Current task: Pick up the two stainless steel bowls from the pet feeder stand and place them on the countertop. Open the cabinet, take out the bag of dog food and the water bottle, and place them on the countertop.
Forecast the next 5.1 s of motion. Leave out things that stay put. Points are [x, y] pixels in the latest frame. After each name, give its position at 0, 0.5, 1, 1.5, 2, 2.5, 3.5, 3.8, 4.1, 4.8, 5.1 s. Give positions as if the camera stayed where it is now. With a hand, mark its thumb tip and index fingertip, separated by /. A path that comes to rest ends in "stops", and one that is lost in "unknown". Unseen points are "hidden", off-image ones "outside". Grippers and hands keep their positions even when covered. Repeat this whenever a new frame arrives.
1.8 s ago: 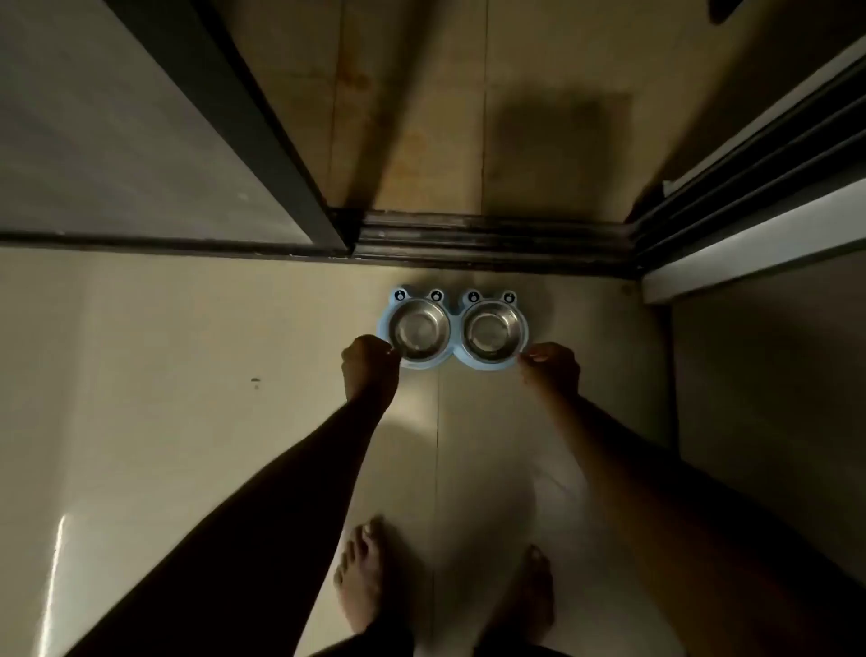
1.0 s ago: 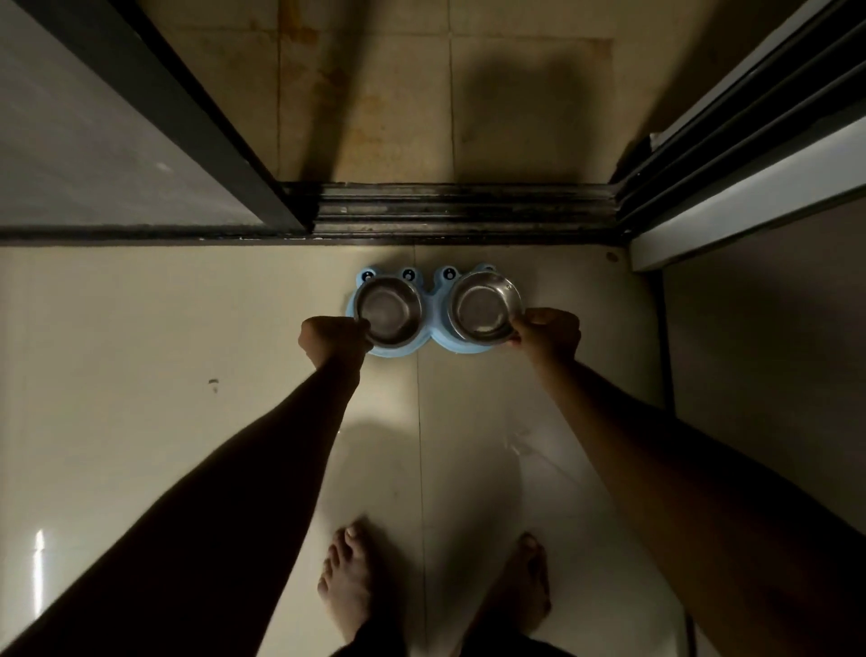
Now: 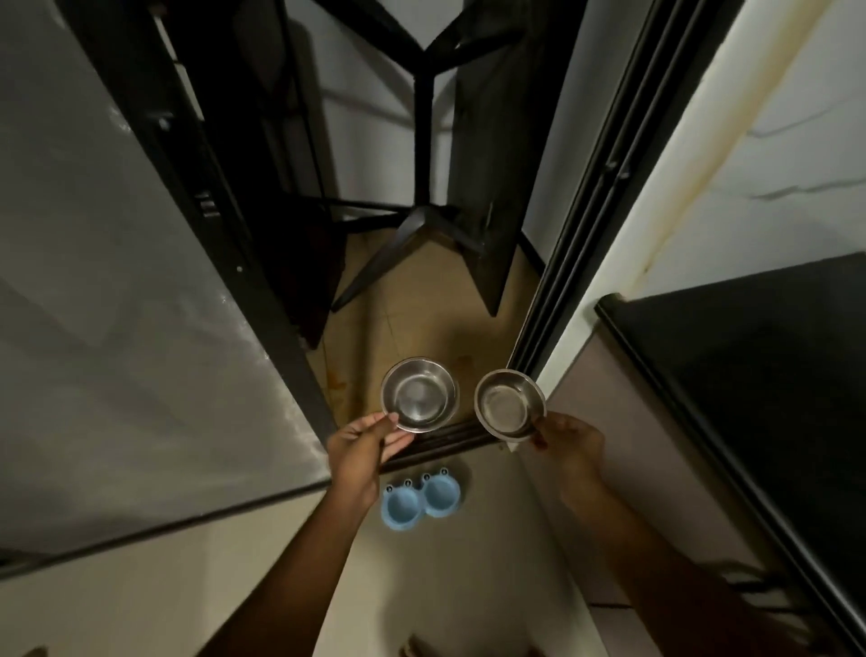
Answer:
stainless steel bowl: [419, 396] [541, 373] [805, 385] [846, 370] [831, 380] [865, 380] [856, 382] stops
stainless steel bowl: [510, 405] [630, 402] outside outside outside stops
left hand: [398, 420]/[397, 419] [506, 393]/[505, 389] [760, 406]/[755, 399] [813, 375]/[806, 371] [800, 374]/[789, 371] outside/[861, 353] unknown
right hand: [535, 424]/[536, 430] [663, 427]/[657, 437] outside outside outside outside unknown

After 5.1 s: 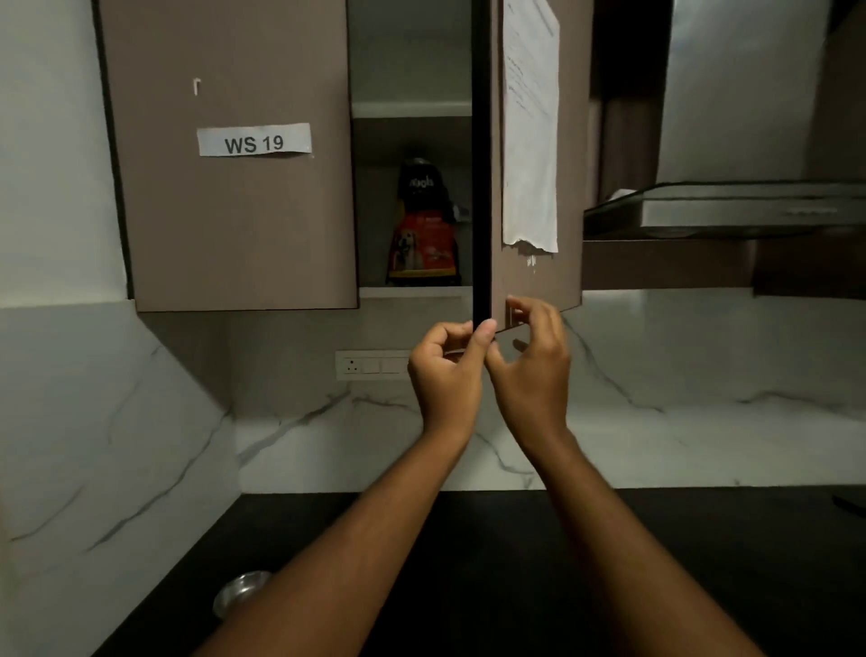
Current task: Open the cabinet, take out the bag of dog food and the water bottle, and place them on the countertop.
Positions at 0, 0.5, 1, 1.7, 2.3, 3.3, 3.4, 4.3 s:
brown cabinet door with paper sheet: [534, 156] [632, 137] [647, 146] [657, 177] stops
left hand: [485, 325]/[479, 336] [617, 328]/[620, 324] [624, 353]/[625, 342] [445, 313]/[443, 300] [409, 258]/[405, 252] [425, 263]/[396, 241] [426, 262]/[399, 241] [409, 259]/[404, 244]
right hand: [490, 333]/[509, 301] [672, 333]/[697, 305] [724, 365]/[773, 330] [461, 308]/[469, 284] [443, 253]/[450, 257] [426, 256]/[443, 238] [427, 255]/[443, 238] [431, 250]/[445, 227]

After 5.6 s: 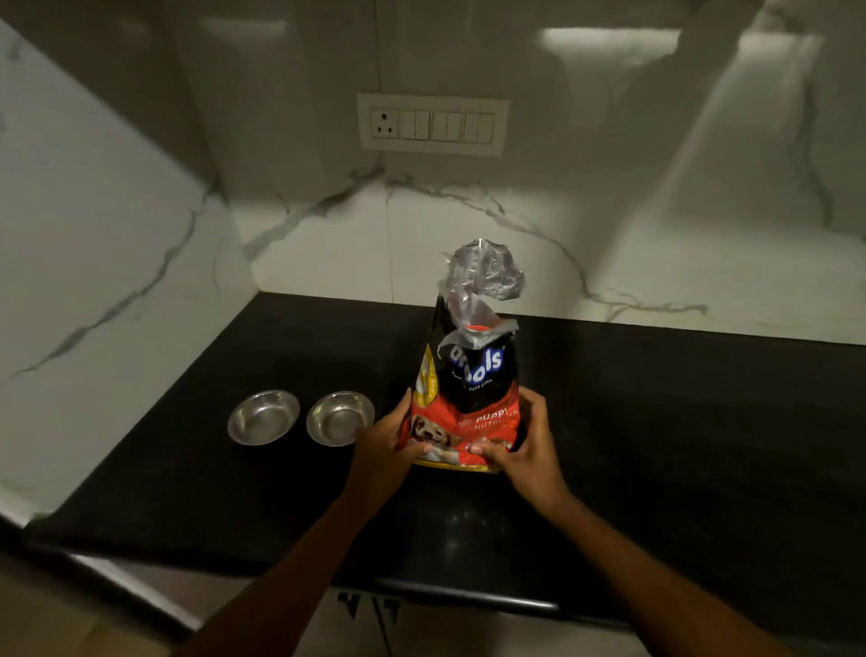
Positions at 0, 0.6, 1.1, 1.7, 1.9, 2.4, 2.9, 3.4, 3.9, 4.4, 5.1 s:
blue water bottle: outside outside outside outside outside outside outside outside outside [630, 371] [581, 402]
left hand: [430, 443]/[413, 389] [434, 446]/[403, 394] [493, 150]/[488, 127] outside outside outside outside outside [842, 81]/[786, 36] [618, 443]/[583, 379] [566, 448]/[551, 400]
right hand: [473, 450]/[509, 392] [462, 461]/[501, 387] [553, 179]/[635, 94] outside outside outside outside outside [802, 139]/[838, 68] [590, 457]/[615, 393] [550, 464]/[578, 408]

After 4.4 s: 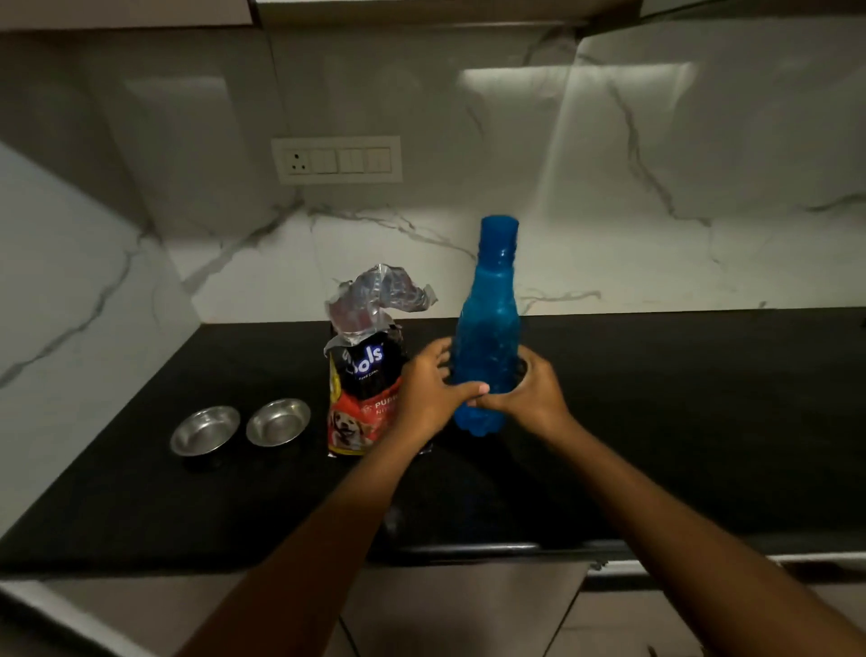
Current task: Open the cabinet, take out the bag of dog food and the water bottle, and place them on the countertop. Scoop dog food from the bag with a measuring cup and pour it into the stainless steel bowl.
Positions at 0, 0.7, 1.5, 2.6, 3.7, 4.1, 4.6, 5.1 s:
brown cabinet door with paper sheet: [744, 7] [744, 7] [744, 7] outside outside outside outside hidden
blue water bottle: [486, 332] [478, 376] [484, 400] stops
orange plastic measuring cup: [367, 332] [367, 332] [367, 332] [367, 332] [367, 332] [367, 332] [367, 332] [376, 362]
left hand: [486, 391]/[460, 347] [470, 413]/[456, 376] [610, 303]/[608, 275] unknown
right hand: [467, 405]/[489, 356] [456, 428]/[480, 381] [627, 295]/[648, 254] outside [373, 73]/outside [372, 73]/outside [360, 260]/[352, 258] [381, 349]/[376, 348]

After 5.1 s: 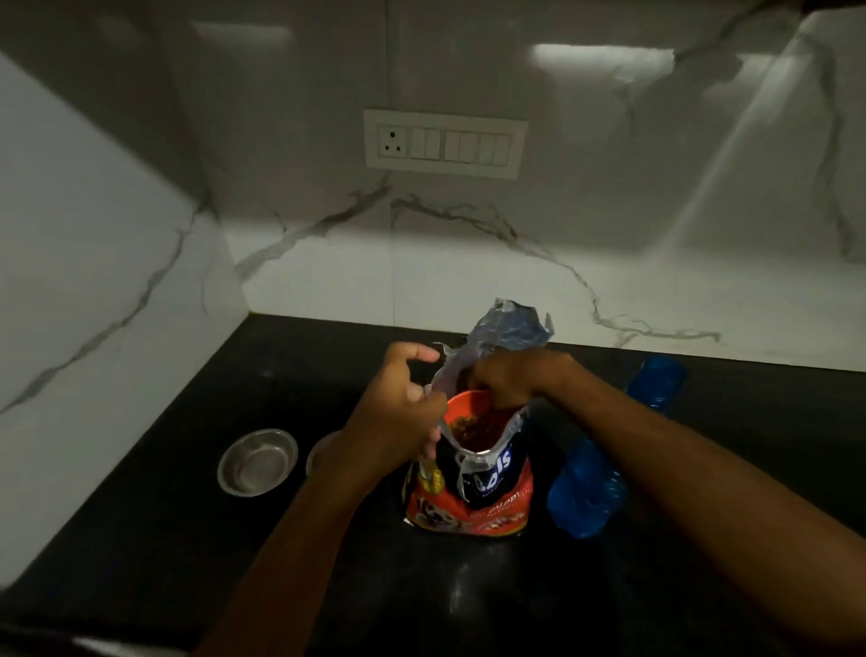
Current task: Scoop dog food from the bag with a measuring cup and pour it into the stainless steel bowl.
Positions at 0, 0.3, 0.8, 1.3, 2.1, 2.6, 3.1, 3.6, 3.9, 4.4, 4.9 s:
orange plastic measuring cup: [476, 419] [476, 430] [445, 419] [469, 425] [490, 389] [515, 373] [466, 341] [254, 367] [249, 414] [249, 428] [256, 437]
left hand: [443, 392]/[437, 355] [439, 411]/[426, 371] [432, 403]/[418, 362] [426, 397]/[409, 359] [438, 376]/[418, 345] [423, 371]/[411, 359] [372, 356]/[383, 351] [192, 357]/[213, 356] [203, 416]/[215, 406] [216, 439]/[219, 426] [222, 452]/[222, 440]
right hand: [484, 403]/[473, 398] [477, 398]/[464, 385] [449, 422]/[443, 412] [484, 404]/[486, 421] [519, 361]/[526, 385] [552, 378]/[537, 382] [508, 349]/[503, 358] [294, 374]/[285, 377] [281, 406]/[282, 405] [272, 417]/[271, 404] [285, 434]/[285, 410]

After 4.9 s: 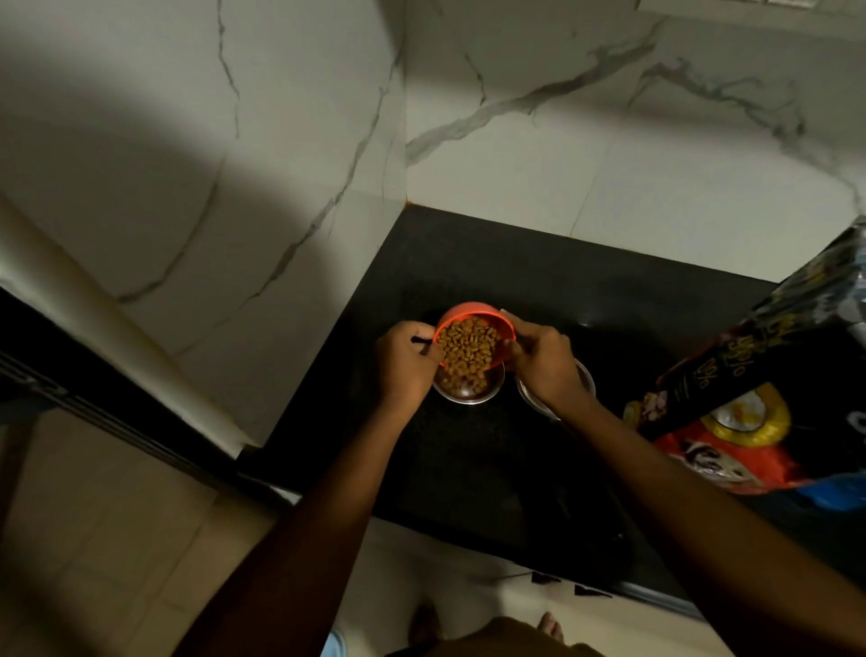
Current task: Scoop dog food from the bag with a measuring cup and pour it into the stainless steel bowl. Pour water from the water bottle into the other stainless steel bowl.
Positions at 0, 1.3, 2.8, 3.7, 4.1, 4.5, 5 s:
orange plastic measuring cup: [474, 339] [467, 320] [489, 311] outside outside outside outside
left hand: [437, 349]/[436, 336] [423, 343]/[420, 341] [440, 326]/[439, 318] [795, 183]/[799, 177] outside/[865, 260] outside outside
right hand: [505, 341]/[500, 314] [504, 341]/[506, 301] [526, 324]/[533, 297] outside outside [833, 321]/[809, 320] outside

